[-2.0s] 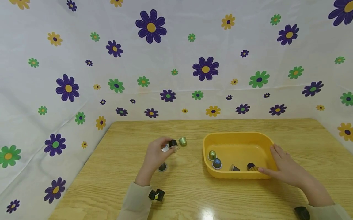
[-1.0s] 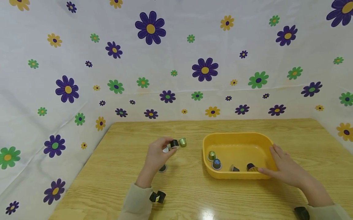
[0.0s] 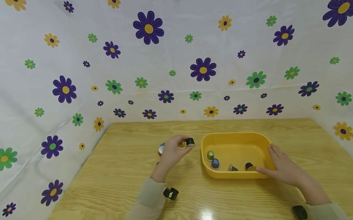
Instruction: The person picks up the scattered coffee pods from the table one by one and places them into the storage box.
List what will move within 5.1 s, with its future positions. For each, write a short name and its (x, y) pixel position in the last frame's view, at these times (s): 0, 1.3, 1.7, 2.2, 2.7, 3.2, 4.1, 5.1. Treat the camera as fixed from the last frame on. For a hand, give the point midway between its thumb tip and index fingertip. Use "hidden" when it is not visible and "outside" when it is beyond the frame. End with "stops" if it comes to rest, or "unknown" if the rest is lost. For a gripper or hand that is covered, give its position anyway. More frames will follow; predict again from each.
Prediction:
black coffee pod: (190, 142) (217, 144) (221, 144) (225, 145) (226, 146) (228, 146) (230, 146) (231, 148)
left hand: (185, 141) (210, 143) (214, 143) (217, 144) (219, 145) (221, 145) (223, 145) (224, 146)

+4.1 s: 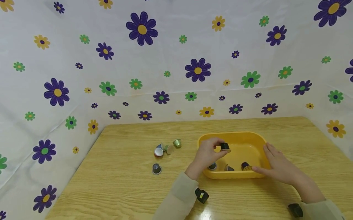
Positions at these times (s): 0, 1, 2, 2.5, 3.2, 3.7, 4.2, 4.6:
black coffee pod: (225, 147) (226, 148) (224, 161) stops
left hand: (218, 146) (220, 147) (216, 146) (210, 146) (199, 147) (189, 148) (179, 150) (171, 152)

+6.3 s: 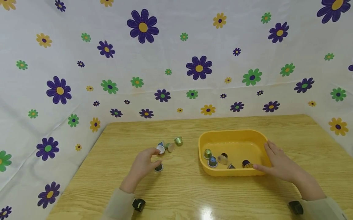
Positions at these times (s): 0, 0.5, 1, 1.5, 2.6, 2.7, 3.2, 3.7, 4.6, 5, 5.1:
dark gray-blue coffee pod: (159, 167) (159, 167) (159, 167) (158, 165) (158, 165) (158, 165) (161, 163) (169, 157) (175, 146) (178, 145) (179, 145)
left hand: (157, 154) (156, 155) (156, 158) (154, 164) (156, 163) (156, 163) (159, 161) (166, 155) (171, 144) (174, 143) (175, 143)

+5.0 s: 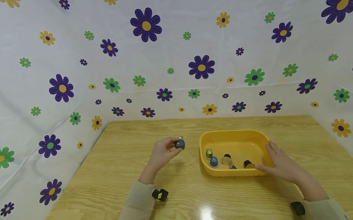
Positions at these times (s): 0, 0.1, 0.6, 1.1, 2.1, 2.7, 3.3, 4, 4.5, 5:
dark gray-blue coffee pod: (180, 144) (181, 144) (189, 143) (197, 143) (210, 142) (215, 142) (219, 139) (222, 138) (217, 141) (211, 144)
left hand: (175, 143) (176, 142) (184, 141) (192, 141) (204, 141) (209, 141) (212, 139) stops

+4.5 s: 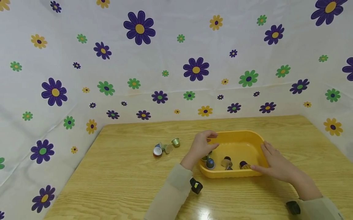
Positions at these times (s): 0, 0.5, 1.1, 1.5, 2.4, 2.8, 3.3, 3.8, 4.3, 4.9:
left hand: (210, 138) (210, 139) (205, 140) (201, 142) (190, 144) (186, 145) (179, 145) (172, 148) (166, 147) (161, 147)

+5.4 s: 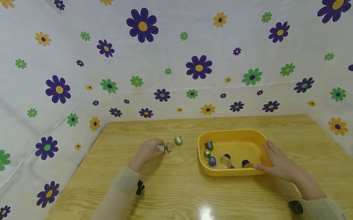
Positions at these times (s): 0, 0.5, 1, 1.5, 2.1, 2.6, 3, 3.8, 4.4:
red coffee pod with silver lid: (160, 149) (160, 149) (158, 150) (154, 151) (152, 153) (152, 153) (151, 153) (155, 151) (161, 149)
left hand: (159, 146) (159, 148) (156, 149) (153, 151) (151, 150) (150, 151) (150, 151) (154, 150) (160, 147)

